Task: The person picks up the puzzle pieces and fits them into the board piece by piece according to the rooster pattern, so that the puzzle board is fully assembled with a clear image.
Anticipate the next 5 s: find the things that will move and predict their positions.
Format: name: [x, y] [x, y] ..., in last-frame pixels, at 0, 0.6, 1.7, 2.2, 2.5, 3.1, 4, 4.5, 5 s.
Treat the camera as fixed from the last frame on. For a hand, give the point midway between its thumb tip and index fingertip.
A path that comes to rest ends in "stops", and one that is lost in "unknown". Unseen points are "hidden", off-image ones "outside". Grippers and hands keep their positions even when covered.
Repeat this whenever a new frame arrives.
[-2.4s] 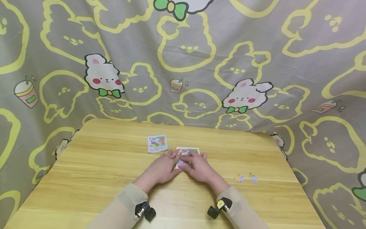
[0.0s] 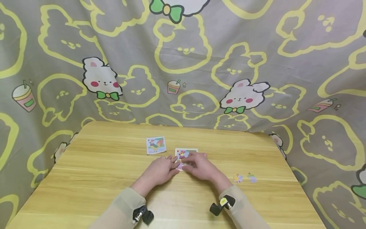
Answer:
yellow and purple puzzle piece: [237, 178] hidden [240, 177] [239, 177] [237, 176] [232, 171] [216, 164] [207, 163] [198, 163]
right hand: [182, 166] [204, 166] [236, 178] [238, 179] [237, 177] [233, 172] [216, 165] [207, 164] [198, 165]

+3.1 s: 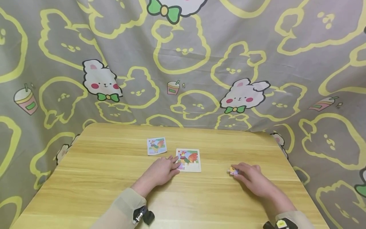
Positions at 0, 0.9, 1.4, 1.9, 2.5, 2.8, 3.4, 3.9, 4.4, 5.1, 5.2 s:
yellow and purple puzzle piece: [233, 171] [216, 164] [208, 163] [199, 163] [192, 165] [189, 166] stops
right hand: [233, 172] [216, 166] [207, 164] [198, 165] [190, 166] stops

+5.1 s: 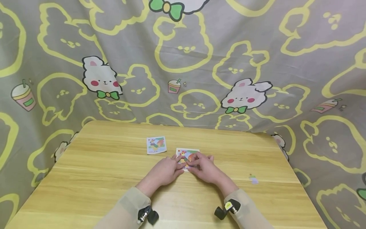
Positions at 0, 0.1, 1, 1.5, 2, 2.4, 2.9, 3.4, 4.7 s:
right hand: [187, 168] [187, 167] [208, 169] [229, 172] [248, 177] [251, 179] [252, 180] [253, 181] [246, 178]

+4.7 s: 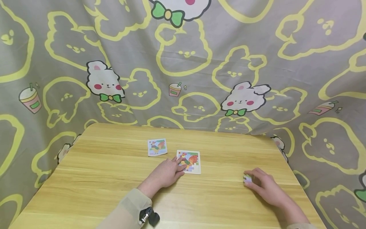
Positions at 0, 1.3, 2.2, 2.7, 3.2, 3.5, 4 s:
green and purple puzzle piece: [248, 179] [211, 168] [199, 168] stops
left hand: [185, 171] [185, 171] [185, 170] [186, 170] [187, 170] [193, 171] [192, 171]
right hand: [246, 179] [210, 169] [196, 168] stops

